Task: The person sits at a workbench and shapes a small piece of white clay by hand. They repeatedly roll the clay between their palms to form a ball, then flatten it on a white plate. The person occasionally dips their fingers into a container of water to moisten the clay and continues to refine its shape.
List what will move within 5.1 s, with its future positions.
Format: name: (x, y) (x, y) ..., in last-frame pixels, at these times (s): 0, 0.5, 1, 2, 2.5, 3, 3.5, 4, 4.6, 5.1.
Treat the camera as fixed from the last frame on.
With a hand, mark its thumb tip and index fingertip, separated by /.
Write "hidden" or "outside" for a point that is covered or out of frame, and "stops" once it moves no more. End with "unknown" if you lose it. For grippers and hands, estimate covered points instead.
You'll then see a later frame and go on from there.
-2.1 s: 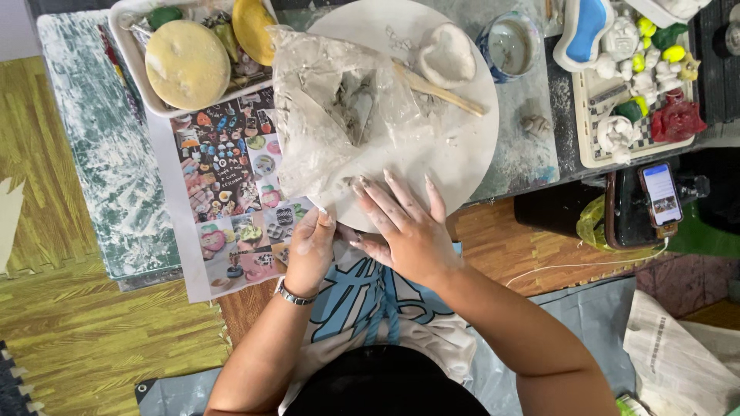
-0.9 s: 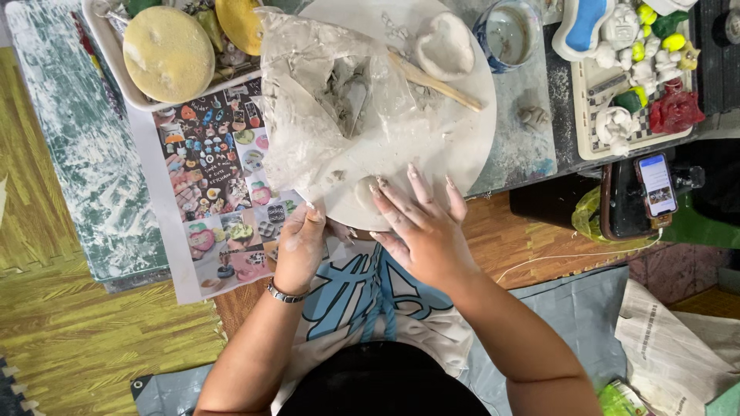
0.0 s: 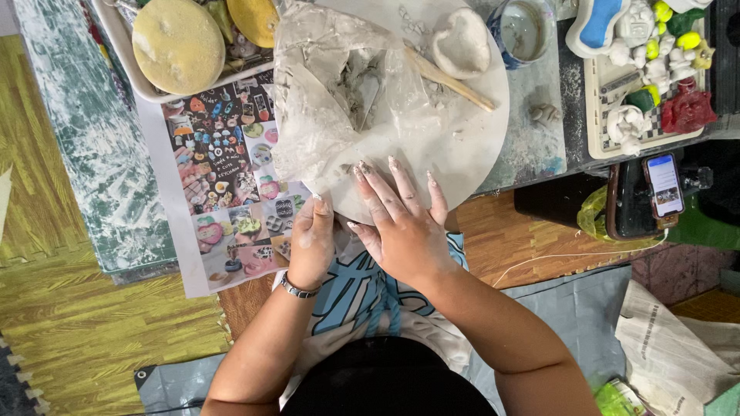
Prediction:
small flattened piece of white clay: (373, 186) (375, 190) (380, 190) (388, 186) (388, 189) (384, 188) (378, 186) (396, 189) (389, 190) (384, 191)
left hand: (321, 200)/(342, 194) (323, 201)/(345, 203) (319, 203)/(346, 207) (325, 196)/(346, 205) (330, 203)/(352, 202) (325, 202)/(348, 196) (329, 198)/(346, 187) (345, 211)/(358, 227) (335, 206)/(352, 206) (332, 205)/(350, 204)
right hand: (353, 225)/(362, 175) (362, 227)/(364, 179) (377, 231)/(375, 190) (384, 248)/(392, 200) (380, 234)/(394, 181) (361, 219)/(372, 165) (347, 237)/(362, 185) (395, 230)/(407, 180) (358, 220)/(378, 162) (349, 233)/(365, 185)

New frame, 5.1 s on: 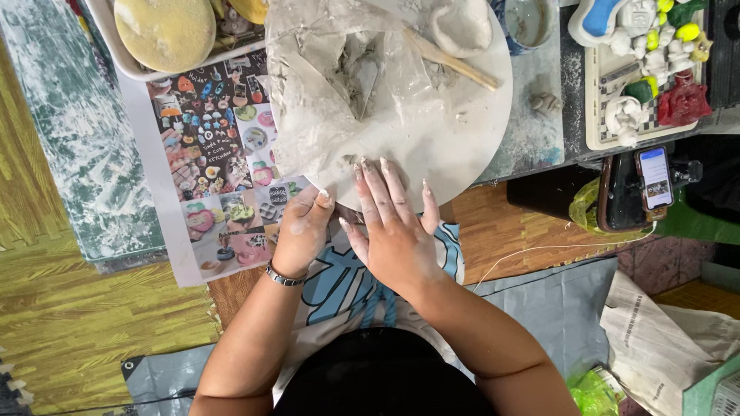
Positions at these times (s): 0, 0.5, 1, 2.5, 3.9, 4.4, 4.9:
left hand: (328, 194)/(347, 193) (339, 200)/(351, 211) (329, 194)/(348, 194) (333, 197)/(352, 193) (334, 196)/(350, 200) (342, 200)/(351, 216) (340, 200)/(350, 216)
right hand: (346, 223)/(363, 173) (397, 230)/(413, 179) (377, 204)/(392, 150) (389, 209)/(415, 152) (376, 197)/(382, 145) (381, 208)/(384, 144) (382, 196)/(383, 147)

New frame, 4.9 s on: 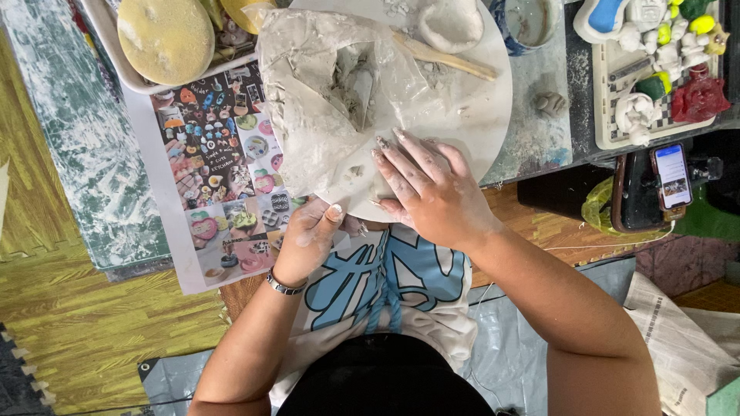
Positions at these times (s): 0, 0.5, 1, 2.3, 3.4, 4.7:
wooden modeling knife: (447, 59) (447, 59) (447, 59) (456, 82) (525, 136) (492, 177)
left hand: (339, 207)/(350, 222) (340, 207)/(350, 225) (337, 207)/(350, 218) (392, 224)/(388, 177) (389, 207)/(410, 175) (403, 204)/(397, 153)
right hand: (379, 202)/(378, 153) (384, 212)/(385, 148) (380, 206)/(384, 156) (503, 93)/(524, 58) (538, 141)/(547, 115) (479, 160)/(465, 179)

